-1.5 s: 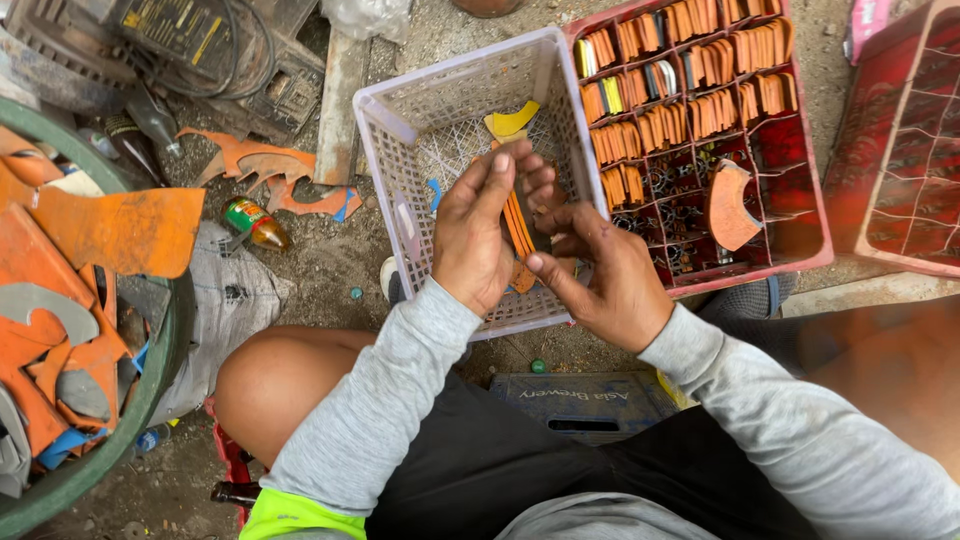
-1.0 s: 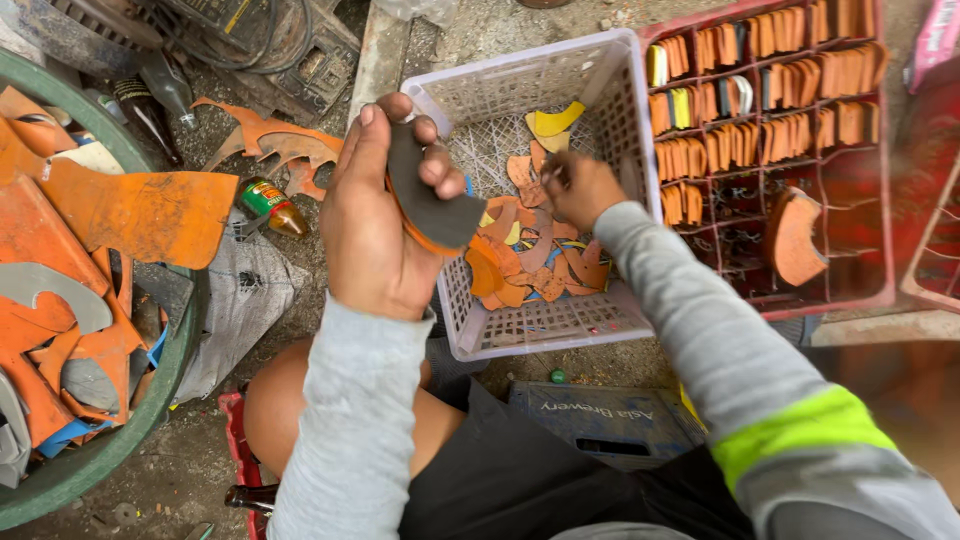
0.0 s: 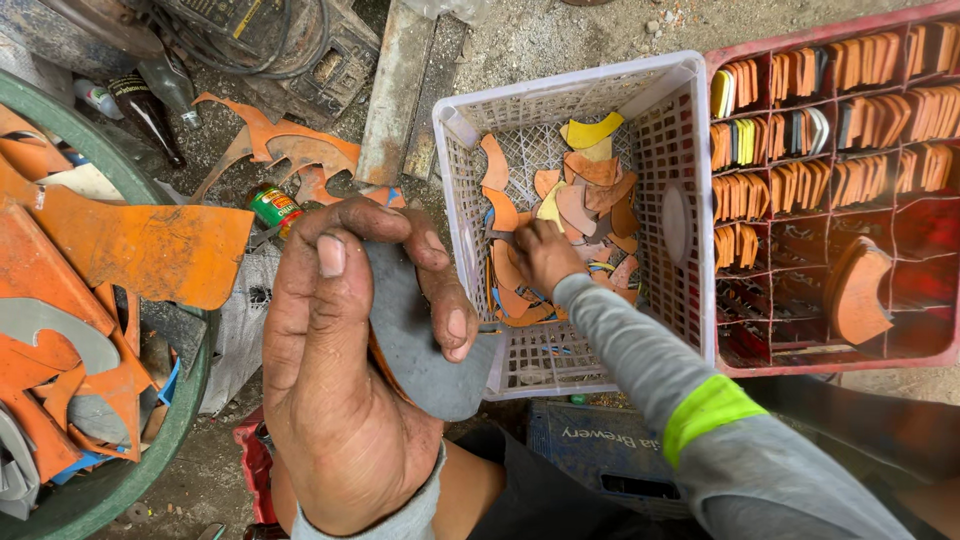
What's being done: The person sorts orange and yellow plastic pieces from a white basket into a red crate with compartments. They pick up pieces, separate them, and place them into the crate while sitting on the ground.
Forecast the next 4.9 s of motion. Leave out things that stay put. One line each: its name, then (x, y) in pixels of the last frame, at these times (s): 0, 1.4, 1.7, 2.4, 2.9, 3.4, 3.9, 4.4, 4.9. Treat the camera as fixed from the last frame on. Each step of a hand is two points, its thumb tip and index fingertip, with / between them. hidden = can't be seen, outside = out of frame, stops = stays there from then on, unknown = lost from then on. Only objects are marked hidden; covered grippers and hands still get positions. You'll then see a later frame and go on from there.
stack of curved orange and grey plastic pieces: (420, 333) (622, 316) (629, 319) (641, 308) (558, 286) (518, 290) (512, 274) (622, 295) (603, 322)
left hand: (323, 254)/(387, 233) (672, 293)/(665, 242) (633, 255)/(666, 244) (638, 253)/(662, 241) (556, 210)/(580, 184) (515, 226)/(541, 190) (534, 226)/(553, 193) (645, 287)/(659, 280) (589, 243)/(631, 266)
right hand: (512, 246)/(515, 209) (697, 332)/(710, 308) (663, 327)/(673, 315) (659, 355)/(661, 308) (603, 322)/(598, 305) (526, 327)/(530, 318) (524, 306)/(521, 295) (678, 293)/(658, 326) (646, 354)/(663, 330)

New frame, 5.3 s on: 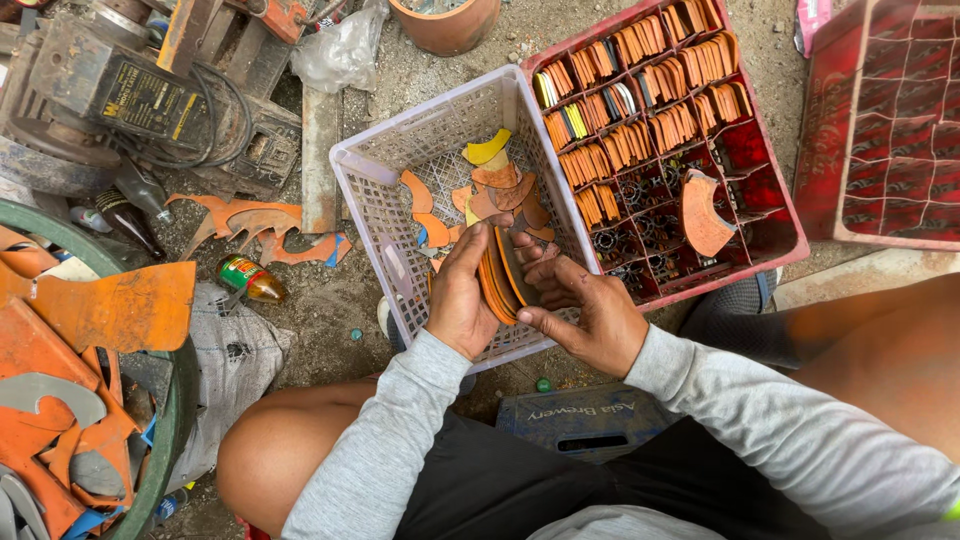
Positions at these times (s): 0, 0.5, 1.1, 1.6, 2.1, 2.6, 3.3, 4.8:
stack of curved orange and grey plastic pieces: (502, 274) (514, 281) (527, 266) (517, 277) (521, 273) (512, 270) (547, 254) (651, 215)
curved orange and brown plastic piece: hidden hidden (504, 297) (507, 302) (510, 298) (507, 283) (484, 281) (509, 307)
left hand: (471, 228)/(505, 222) (496, 235)/(513, 219) (491, 234)/(515, 217) (495, 233)/(510, 224) (491, 233)/(506, 237) (466, 236)/(486, 228) (448, 226)/(458, 218) (508, 234)/(519, 213)
right hand: (525, 318)/(535, 282) (531, 315)/(534, 286) (544, 303)/(542, 275) (536, 319)/(538, 284) (550, 293)/(549, 273) (546, 293)/(551, 289) (566, 268)/(567, 266) (646, 246)/(653, 222)

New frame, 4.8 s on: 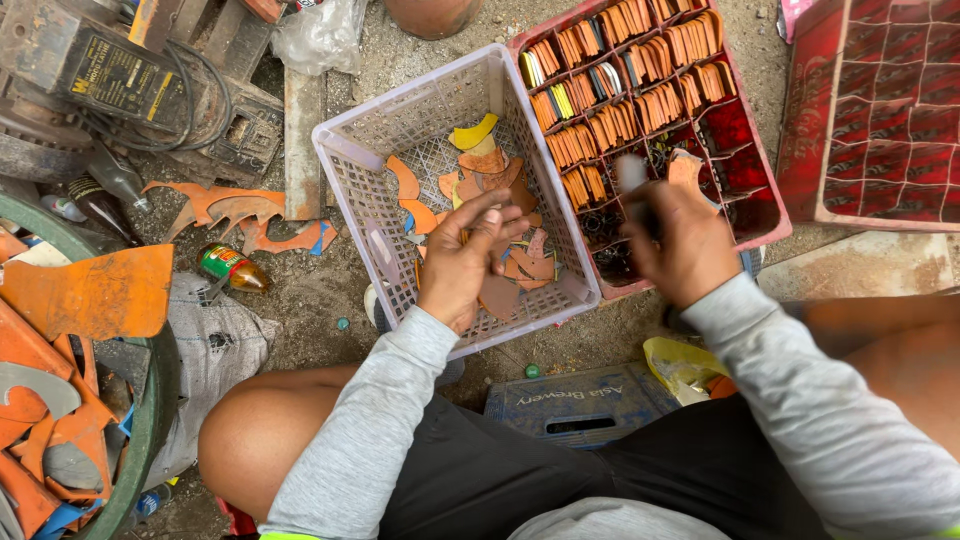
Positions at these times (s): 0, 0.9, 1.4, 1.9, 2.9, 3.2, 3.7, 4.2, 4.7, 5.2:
stack of curved orange and grey plastic pieces: (638, 195) (690, 179) (690, 177) (696, 178) (697, 187) stops
curved orange and brown plastic piece: (497, 289) (503, 296) (505, 299) (435, 268) hidden hidden hidden hidden hidden hidden
left hand: (495, 216)/(506, 195) (521, 231)/(534, 230) (524, 235)/(537, 231) (429, 185)/(443, 175) (465, 218)/(458, 193) (485, 239)/(474, 218) (564, 261)/(569, 247) (471, 271)/(469, 252) (471, 278)/(478, 246) (450, 259)/(448, 245)
right hand: (632, 227)/(640, 202) (661, 209)/(711, 172) (660, 208)/(710, 168) (671, 211)/(714, 168) (577, 349)/(566, 307) (575, 350)/(564, 305) (577, 256)/(584, 226) (590, 261)/(595, 249) stops

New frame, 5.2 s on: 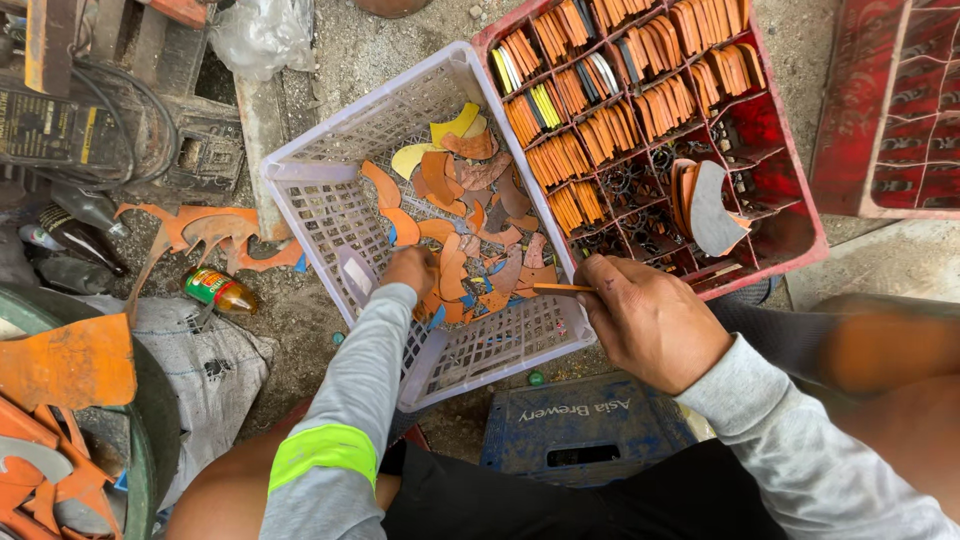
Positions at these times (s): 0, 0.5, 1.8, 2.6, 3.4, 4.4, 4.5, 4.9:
small stack of curved orange plastic pieces: (562, 288) (564, 289) (537, 319) (529, 312) (540, 286) (542, 305) (534, 322) (524, 309)
curved orange and brown plastic piece: hidden hidden hidden hidden hidden (481, 380) (501, 386) (497, 365)
left hand: (443, 265)/(439, 248) (471, 271)/(447, 238) (434, 238)/(435, 217) (461, 261)/(464, 238) (443, 251)/(439, 244) (461, 271)/(491, 263) (455, 282)/(496, 269) (485, 280)/(492, 248)
right hand: (586, 300)/(593, 286) (585, 298)/(594, 287) (559, 332)/(559, 316) (553, 317)/(540, 286) (564, 290)/(565, 278) (570, 315)/(577, 304) (558, 329)/(565, 318) (536, 354)/(540, 308)

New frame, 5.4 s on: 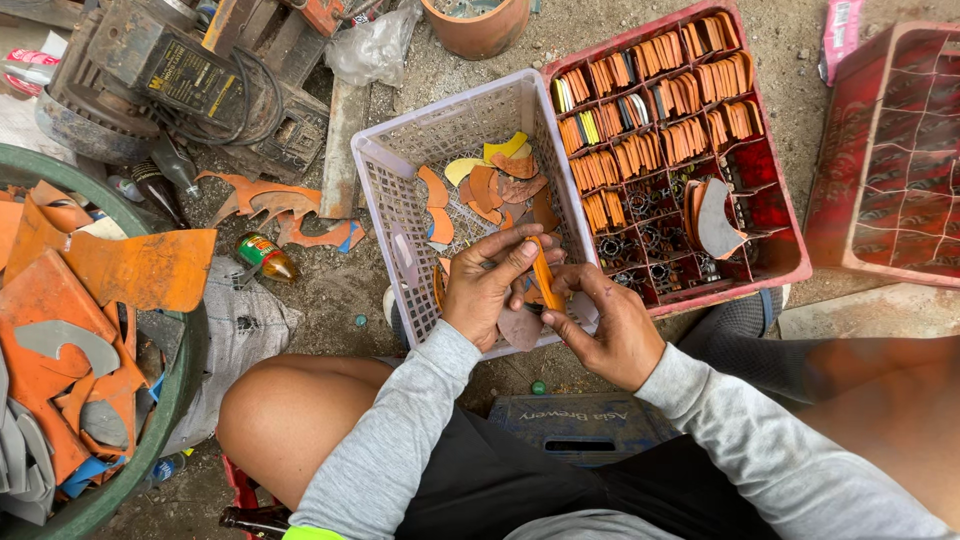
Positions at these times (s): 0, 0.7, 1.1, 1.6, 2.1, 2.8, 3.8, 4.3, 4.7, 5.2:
small stack of curved orange plastic pieces: (543, 274) (408, 176) (420, 191) (396, 194) (481, 226) (539, 241) (561, 237) (554, 242) (536, 257) (531, 256)
curved orange and brown plastic piece: (519, 322) (396, 265) (388, 280) (359, 271) (427, 288) (500, 306) (467, 294) (499, 309) stops
left hand: (532, 247)/(539, 227) (382, 158)/(373, 112) (414, 173)/(409, 124) (382, 172)/(390, 133) (482, 202)/(479, 167) (533, 231)/(534, 187) (502, 216)/(495, 193) (511, 220)/(522, 211) stops
right hand: (545, 320)/(559, 288) (566, 284)/(564, 268) (478, 271)/(481, 268) (446, 216)/(433, 215) (553, 221)/(566, 212) (546, 294)/(556, 260) (575, 269)/(584, 253) (584, 253)/(592, 243) (546, 287)/(557, 262) (546, 298)/(554, 277)

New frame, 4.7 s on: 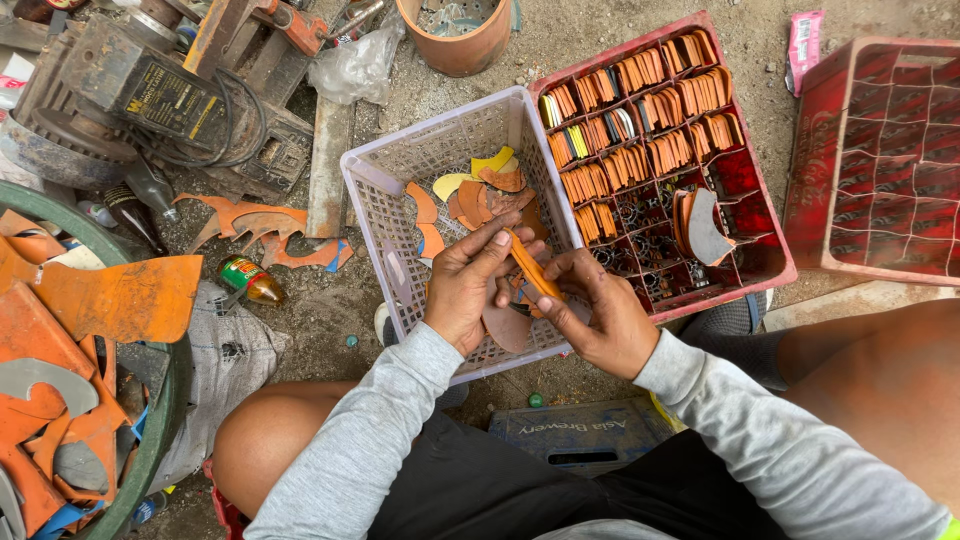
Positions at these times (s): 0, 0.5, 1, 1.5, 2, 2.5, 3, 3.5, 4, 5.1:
small stack of curved orange plastic pieces: (533, 270) (528, 269) (537, 271) (651, 211) (579, 283) (568, 272) (566, 278) (570, 270) (552, 284) (697, 218)
curved orange and brown plastic piece: (507, 324) (503, 319) (480, 306) (473, 316) (500, 334) (510, 337) (512, 343) (517, 340) (523, 340) (497, 345)
left hand: (504, 240)/(514, 214) (501, 234)/(516, 222) (480, 209)/(498, 202) (501, 228)/(511, 232) (557, 260)/(561, 253) (524, 241)/(546, 239) (536, 263)/(554, 241) (517, 244)/(545, 250) (529, 252)/(538, 236) (553, 281)/(558, 277)
right hand: (544, 300)/(554, 274) (545, 311)/(551, 290) (555, 309)/(558, 289) (649, 250)/(665, 234) (609, 275)/(614, 259) (582, 294)/(591, 270) (569, 306)/(593, 299) (586, 277)/(603, 263) (553, 316)/(569, 282) (666, 252)/(731, 191)

